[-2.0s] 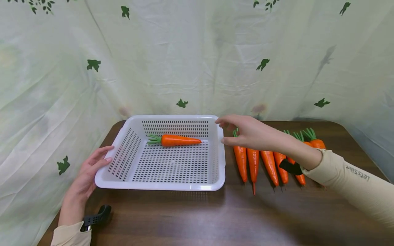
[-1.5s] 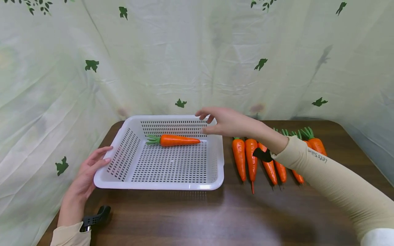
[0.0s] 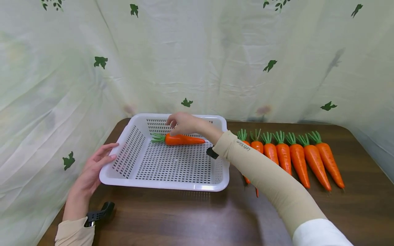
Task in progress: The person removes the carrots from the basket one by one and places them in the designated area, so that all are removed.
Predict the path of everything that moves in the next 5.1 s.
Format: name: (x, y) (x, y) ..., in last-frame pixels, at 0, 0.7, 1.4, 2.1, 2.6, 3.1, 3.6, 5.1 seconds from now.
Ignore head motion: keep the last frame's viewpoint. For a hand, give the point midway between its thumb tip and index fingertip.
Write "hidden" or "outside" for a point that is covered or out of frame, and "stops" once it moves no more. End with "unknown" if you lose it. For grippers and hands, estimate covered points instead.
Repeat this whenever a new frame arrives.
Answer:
orange toy carrot with green top: (180, 140) (180, 141) (174, 149) (171, 142) (170, 135) (177, 129) (181, 131) (242, 147)
right hand: (163, 130) (164, 138) (161, 146) (157, 138) (158, 129) (165, 121) (170, 120) (233, 133)

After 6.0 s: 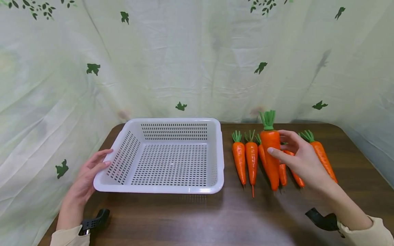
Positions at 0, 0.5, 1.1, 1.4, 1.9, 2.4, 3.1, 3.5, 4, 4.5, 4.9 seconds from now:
orange toy carrot with green top: (272, 154) (288, 158) (289, 160) (289, 159) (301, 160) (318, 160) (329, 163) (330, 164) (335, 163) (339, 160) (340, 160)
right hand: (266, 141) (281, 144) (282, 147) (282, 146) (295, 147) (310, 146) (320, 150) (322, 151) (326, 148) (331, 147) (333, 149)

